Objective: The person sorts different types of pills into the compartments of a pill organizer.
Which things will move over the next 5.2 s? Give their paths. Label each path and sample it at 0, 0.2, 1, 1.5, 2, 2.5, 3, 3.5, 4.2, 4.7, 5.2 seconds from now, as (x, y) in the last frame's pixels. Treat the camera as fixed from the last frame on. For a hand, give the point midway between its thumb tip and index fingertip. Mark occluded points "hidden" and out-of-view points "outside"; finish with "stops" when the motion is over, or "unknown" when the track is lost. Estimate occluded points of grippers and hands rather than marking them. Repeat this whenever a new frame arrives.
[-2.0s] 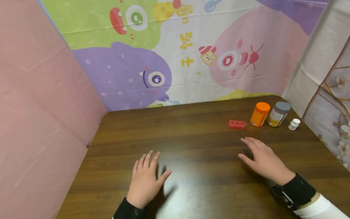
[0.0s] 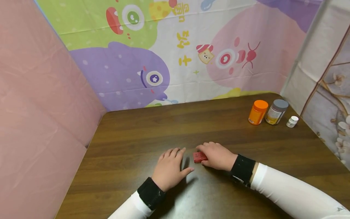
red pill organizer: (201, 157) (202, 157) (202, 155) (202, 154) (201, 154) (203, 153) (201, 153) (201, 151) (202, 150) (199, 148) (199, 148)
left hand: (187, 156) (190, 154) (194, 156) (194, 156) (194, 155) (195, 150) (192, 144) (191, 145) (191, 145) (181, 149) (174, 153)
right hand: (196, 154) (198, 155) (199, 156) (199, 156) (198, 155) (199, 155) (199, 155) (199, 155) (199, 155) (215, 129) (247, 105)

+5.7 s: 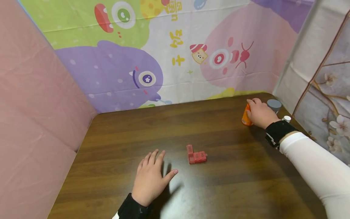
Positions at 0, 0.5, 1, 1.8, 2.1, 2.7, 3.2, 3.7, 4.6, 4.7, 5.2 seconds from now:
orange pill bottle: (247, 116) (241, 124) (240, 125) (202, 170) (196, 175) (196, 175) (196, 174) (197, 174) stops
orange bottle cap: (250, 107) (244, 114) (242, 115) (204, 161) (197, 168) stops
right hand: (242, 106) (235, 113) (234, 115) (195, 158) (188, 167) (186, 167) (190, 167) stops

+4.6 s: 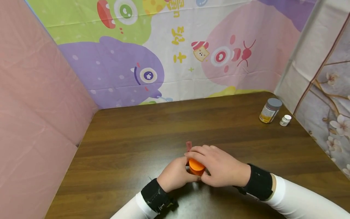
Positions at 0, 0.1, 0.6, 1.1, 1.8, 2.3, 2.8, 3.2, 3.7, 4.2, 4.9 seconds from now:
orange bottle cap: (197, 164) (197, 163) (197, 165) (197, 163) (196, 164) (196, 165) (195, 166) (195, 165) (195, 159) (215, 151) (220, 156)
right hand: (190, 160) (188, 161) (190, 162) (189, 162) (189, 163) (187, 163) (188, 164) (185, 163) (188, 157) (207, 150) (216, 157)

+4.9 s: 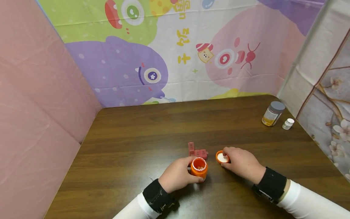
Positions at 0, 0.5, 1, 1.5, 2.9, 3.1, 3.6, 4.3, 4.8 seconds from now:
orange pill bottle: (199, 168) (199, 169) (182, 158) (180, 149) (183, 150) (184, 150) (186, 149) stops
left hand: (200, 168) (199, 169) (185, 155) (182, 147) (184, 148) (184, 148) (185, 146) stops
right hand: (218, 159) (215, 152) (217, 149) (218, 147) (219, 150) (219, 151) unknown

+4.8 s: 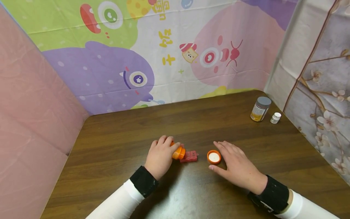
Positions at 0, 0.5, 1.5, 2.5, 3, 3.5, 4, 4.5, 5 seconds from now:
orange pill bottle: (177, 151) (177, 151) (177, 150) (173, 152) (173, 154) (172, 153) (170, 152) (163, 157) (162, 164)
left hand: (175, 148) (174, 147) (175, 147) (171, 148) (171, 150) (170, 150) (168, 151) (164, 154) (164, 160)

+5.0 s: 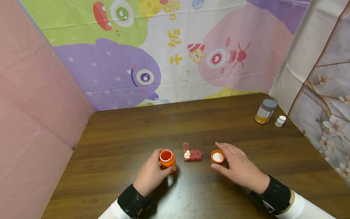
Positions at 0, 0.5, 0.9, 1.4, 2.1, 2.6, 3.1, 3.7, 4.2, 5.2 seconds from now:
orange pill bottle: (167, 161) (170, 165) (180, 174) (192, 183) (197, 186) stops
orange bottle cap: (218, 157) (217, 157) (217, 157) (217, 159) (200, 173) (199, 179) stops
left hand: (169, 157) (172, 162) (181, 170) (192, 178) (198, 181) stops
right hand: (210, 152) (211, 152) (210, 156) (208, 156) (199, 174) (196, 181) (189, 175) (190, 178) stops

